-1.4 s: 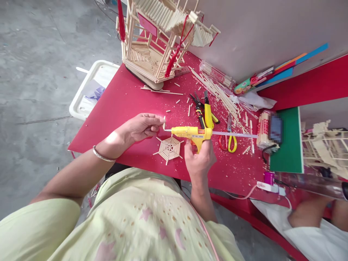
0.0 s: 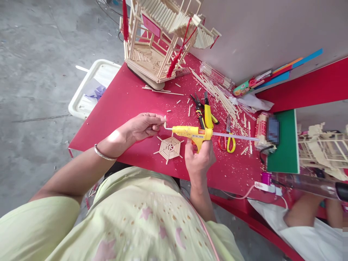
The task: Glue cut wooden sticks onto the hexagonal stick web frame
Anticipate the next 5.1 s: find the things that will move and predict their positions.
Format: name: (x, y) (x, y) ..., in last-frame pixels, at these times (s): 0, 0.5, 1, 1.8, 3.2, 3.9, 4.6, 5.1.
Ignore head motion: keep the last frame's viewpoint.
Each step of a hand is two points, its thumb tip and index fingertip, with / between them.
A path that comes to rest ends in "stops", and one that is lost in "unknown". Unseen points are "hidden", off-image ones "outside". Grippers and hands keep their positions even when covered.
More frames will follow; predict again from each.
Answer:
yellow hot glue gun: (196, 134) (196, 134) (196, 134) (198, 132) (200, 131) (212, 150) (213, 152) (213, 152)
short cut wooden stick: (165, 123) (165, 122) (166, 123) (168, 128) (167, 131) (167, 135) (168, 137) (169, 138)
left hand: (166, 123)/(161, 122) (167, 122)/(161, 123) (168, 123)/(161, 124) (169, 128)/(165, 128) (169, 130)/(166, 131) (168, 135)/(168, 136) (166, 135)/(168, 139) (166, 135)/(169, 140)
right hand: (192, 141)/(198, 139) (192, 141)/(197, 140) (192, 142)/(197, 141) (193, 139)/(199, 138) (195, 138)/(201, 138) (207, 155)/(218, 154) (174, 155)/(173, 147) (174, 155)/(172, 147)

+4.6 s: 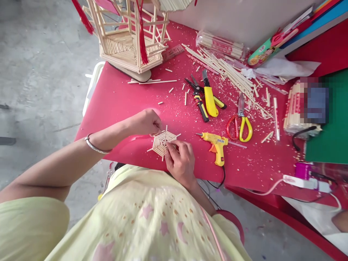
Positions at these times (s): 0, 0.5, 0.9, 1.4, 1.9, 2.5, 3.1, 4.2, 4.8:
left hand: (156, 131)/(160, 135) (156, 131)/(160, 136) (158, 131)/(158, 135) (154, 132)/(158, 133) (153, 131)/(157, 135) (160, 132)/(153, 135) (161, 133)/(157, 135) stops

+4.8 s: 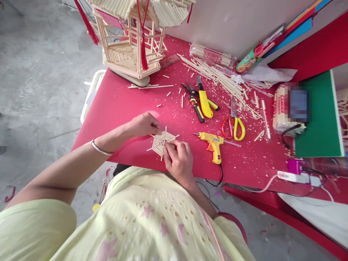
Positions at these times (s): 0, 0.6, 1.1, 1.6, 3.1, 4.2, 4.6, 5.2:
hexagonal stick web frame: (164, 143) (164, 143) (164, 143) (163, 143) (175, 138) (173, 137) (172, 137) (171, 143)
left hand: (161, 134)/(158, 134) (161, 134)/(158, 134) (162, 131)/(159, 134) (150, 133)/(152, 132) (155, 137)/(164, 141) (155, 137)/(163, 140) (155, 137)/(163, 140) (153, 149)/(164, 150)
right hand: (166, 151)/(165, 143) (166, 151)/(164, 143) (170, 152)/(169, 142) (215, 154)/(221, 147) (219, 150)/(226, 144) (219, 149)/(222, 149) (219, 148)/(222, 148) (220, 155)/(223, 152)

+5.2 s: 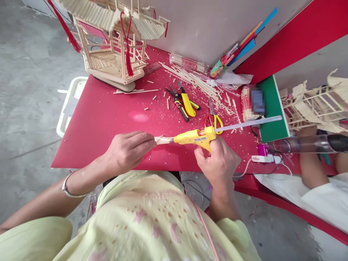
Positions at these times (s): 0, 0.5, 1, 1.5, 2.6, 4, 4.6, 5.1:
yellow hot glue gun: (199, 138) (196, 141) (192, 140) (197, 139) (197, 131) (195, 130) (191, 131) (184, 133)
left hand: (146, 147)/(157, 146) (152, 154)/(158, 156) (153, 156)/(158, 158) (152, 153)/(158, 155) (149, 131)/(146, 131) (151, 131)/(147, 132) (153, 130)/(148, 131) (154, 130)/(151, 131)
right hand: (205, 146)/(206, 143) (205, 149)/(205, 147) (202, 147)/(201, 145) (204, 147)/(204, 141) (199, 139)/(202, 136) (198, 138)/(200, 138) (196, 138)/(197, 138) (189, 139)/(190, 138)

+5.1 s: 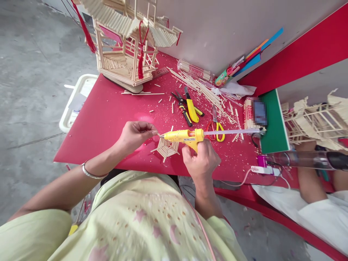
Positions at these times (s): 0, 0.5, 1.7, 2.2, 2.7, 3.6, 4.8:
yellow hot glue gun: (188, 138) (188, 138) (190, 139) (188, 139) (189, 139) (188, 139) (209, 146)
hexagonal stick web frame: (167, 146) (167, 146) (167, 146) (167, 146) (166, 146) (165, 147) (157, 145)
right hand: (192, 144)/(194, 143) (192, 145)/(195, 144) (192, 145)/(196, 142) (191, 145)/(194, 144) (192, 145)/(195, 144) (191, 146)/(194, 143) (201, 153)/(204, 154)

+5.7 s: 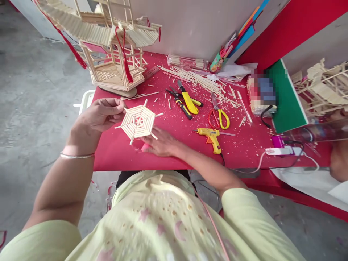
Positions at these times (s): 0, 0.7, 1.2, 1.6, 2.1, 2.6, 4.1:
hexagonal stick web frame: (138, 122) (157, 139) stops
short cut wooden stick: (169, 104) (169, 104) (158, 103) (147, 102) (149, 122) (149, 127) (150, 128)
left hand: (126, 108)/(121, 110) (156, 124)/(154, 124) (147, 107)/(146, 110) (150, 106)/(148, 105) (146, 123)/(147, 126) (144, 130)/(146, 132) (143, 131)/(145, 134)
right hand: (142, 150)/(136, 134) (174, 87)/(176, 94) (169, 105)/(169, 102) (150, 97)/(152, 101) (154, 116)/(153, 121) (162, 122)/(160, 123) (161, 124)/(160, 126)

